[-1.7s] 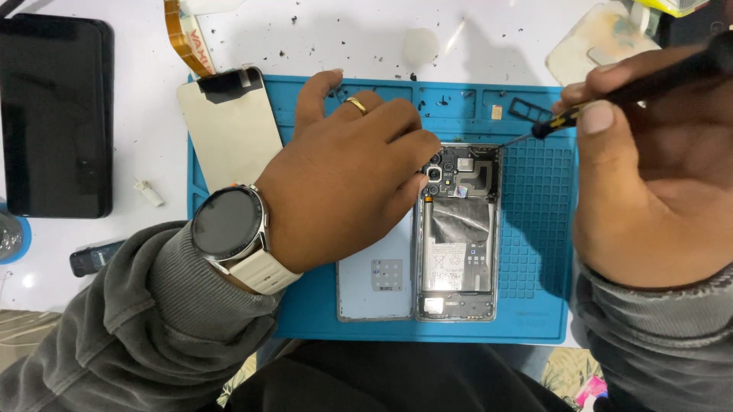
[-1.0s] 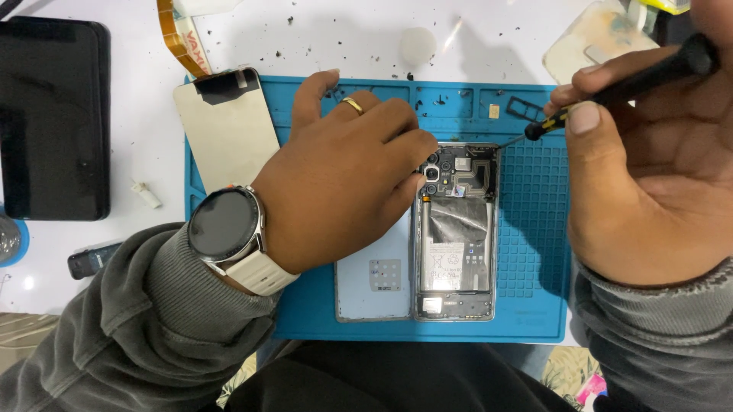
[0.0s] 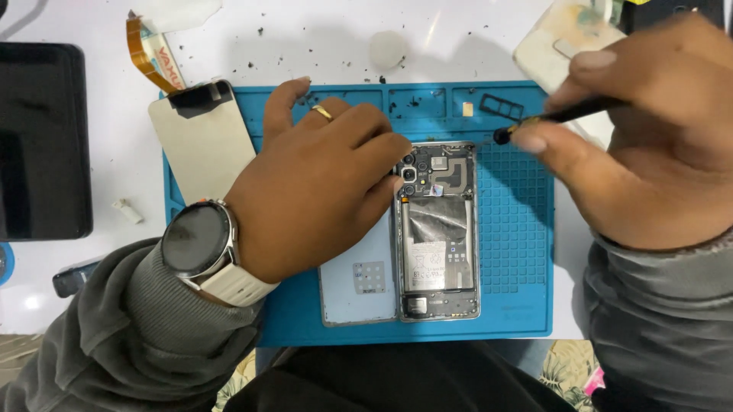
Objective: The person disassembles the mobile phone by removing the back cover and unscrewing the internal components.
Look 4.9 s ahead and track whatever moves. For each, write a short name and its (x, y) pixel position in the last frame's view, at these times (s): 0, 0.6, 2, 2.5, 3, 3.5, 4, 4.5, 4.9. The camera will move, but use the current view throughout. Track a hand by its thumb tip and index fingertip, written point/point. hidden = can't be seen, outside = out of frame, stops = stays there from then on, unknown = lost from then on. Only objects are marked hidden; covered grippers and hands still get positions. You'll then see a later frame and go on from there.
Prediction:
black and yellow precision screwdriver: (564, 116) (560, 107) (553, 111) (565, 108) (568, 102) (590, 80) (569, 86) (548, 101) (542, 109)
right hand: (531, 127)/(589, 58) (538, 106)/(606, 26) (530, 134)/(600, 33) (533, 120)/(615, 17) (544, 130)/outside (572, 78)/(573, 56) (546, 96)/outside (529, 119)/outside (530, 132)/(617, 18)

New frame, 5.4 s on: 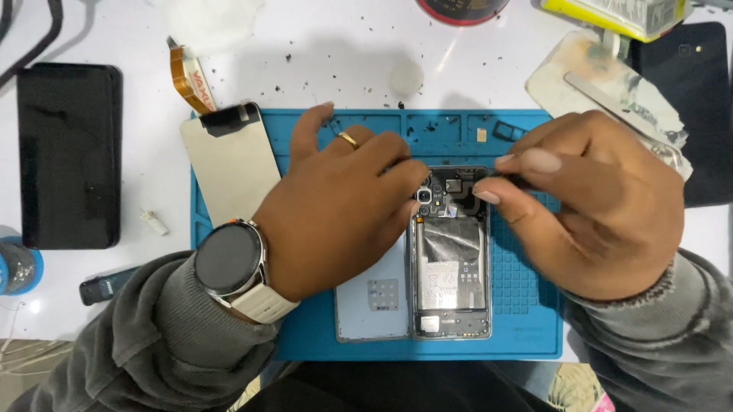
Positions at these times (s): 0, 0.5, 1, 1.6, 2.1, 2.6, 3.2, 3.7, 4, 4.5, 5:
black and yellow precision screwdriver: (527, 181) (540, 164) (549, 149) (546, 153) (538, 174) (548, 161) (545, 160) (547, 163) (543, 165) (511, 209) (522, 186)
right hand: (493, 187)/(524, 147) (513, 183)/(561, 112) (534, 179)/(599, 70) (546, 175)/(597, 86) (507, 194)/(558, 125) (540, 200)/(605, 93) (537, 181)/(591, 100) (539, 190)/(615, 75) (535, 201)/(597, 95) (486, 239)/(517, 200) (495, 208)/(532, 154)

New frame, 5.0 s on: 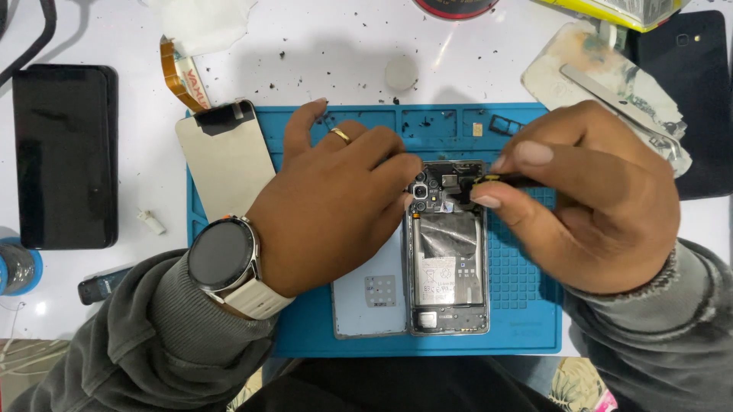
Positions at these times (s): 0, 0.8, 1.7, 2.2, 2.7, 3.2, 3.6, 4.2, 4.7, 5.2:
black and yellow precision screwdriver: (515, 181) (518, 182) (515, 190) (528, 169) (558, 148) (525, 145) (504, 166) (489, 146) (487, 163) (500, 166)
right hand: (490, 204)/(524, 149) (499, 201)/(496, 164) (494, 218)/(527, 159) (515, 203)/(584, 97) (543, 166)/(661, 45) (521, 169)/(602, 77) (475, 176)/(500, 139) (472, 158)/(502, 95) (474, 189)/(538, 100) (482, 175)/(501, 136)

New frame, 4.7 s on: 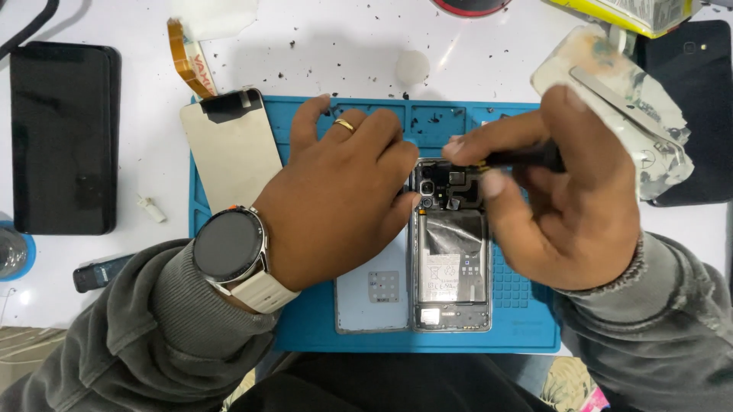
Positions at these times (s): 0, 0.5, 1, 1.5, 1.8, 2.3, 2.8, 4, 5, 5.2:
black and yellow precision screwdriver: (502, 159) (512, 163) (519, 153) (512, 168) (520, 158) (542, 132) (519, 137) (479, 159) (502, 138) (492, 162)
left hand: (416, 197)/(401, 167) (416, 199)/(406, 166) (416, 198)/(405, 164) (416, 199)/(406, 164) (417, 197)/(405, 165) (418, 199)/(406, 166) (416, 199)/(408, 162) (424, 243)/(411, 164) stops
right hand: (484, 185)/(560, 95) (493, 172)/(515, 133) (504, 185)/(586, 87) (485, 194)/(578, 108) (504, 178)/(585, 94) (535, 155)/(659, 58) (519, 159)/(604, 67) (448, 170)/(498, 117) (495, 156)/(527, 94) (473, 173)/(526, 114)

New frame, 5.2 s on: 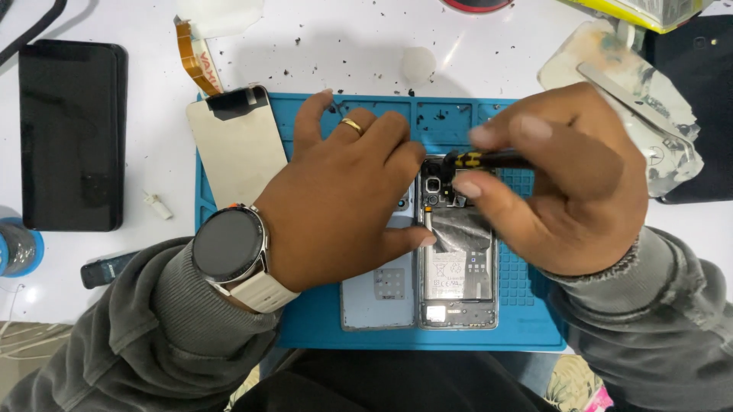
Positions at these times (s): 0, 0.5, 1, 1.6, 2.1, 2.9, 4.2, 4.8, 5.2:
black and yellow precision screwdriver: (495, 160) (507, 146) (502, 155) (510, 141) (586, 150) (494, 207) (549, 142) (502, 172) (559, 149)
left hand: (426, 243)/(415, 161) (426, 243)/(412, 163) (426, 241)/(415, 159) (424, 243)/(412, 163) (422, 241)/(416, 154) (421, 232)/(420, 164) (422, 226)/(420, 158) stops
right hand: (476, 171)/(529, 111) (500, 171)/(537, 107) (482, 187)/(563, 102) (505, 165)/(544, 105) (531, 179)/(524, 124) (491, 224)/(481, 202) (539, 144)/(625, 49) (490, 191)/(533, 129) (544, 159)/(530, 123)

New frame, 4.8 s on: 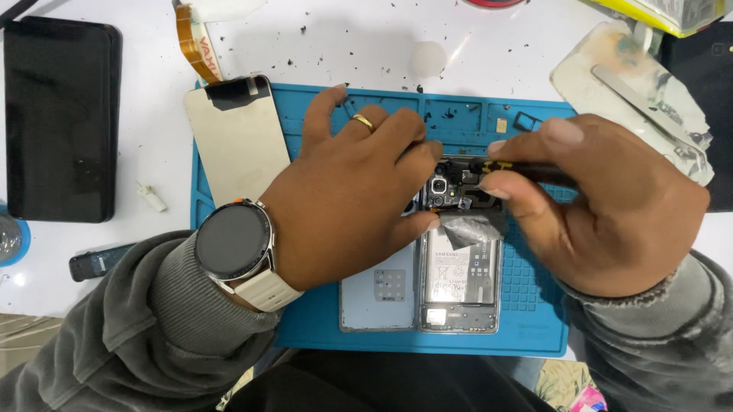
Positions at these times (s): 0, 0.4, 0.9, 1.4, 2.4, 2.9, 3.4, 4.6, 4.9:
black and yellow precision screwdriver: (521, 171) (585, 148) (587, 172) (556, 191) (614, 143) (596, 145) (535, 167) (573, 179) (630, 122)
left hand: (430, 221)/(436, 154) (431, 221)/(427, 160) (425, 257)/(442, 236) (420, 260)/(441, 237) (435, 240)/(410, 234) (437, 190)/(418, 191) (398, 193)/(382, 206) (418, 201)/(401, 213) (410, 187)/(402, 208)
right hand: (505, 189)/(561, 127) (568, 158)/(555, 120) (572, 199)/(653, 102) (536, 231)/(588, 162) (603, 140)/(592, 118) (589, 137)/(582, 122) (516, 184)/(611, 78) (557, 180)/(536, 175) (635, 116)/(635, 92)

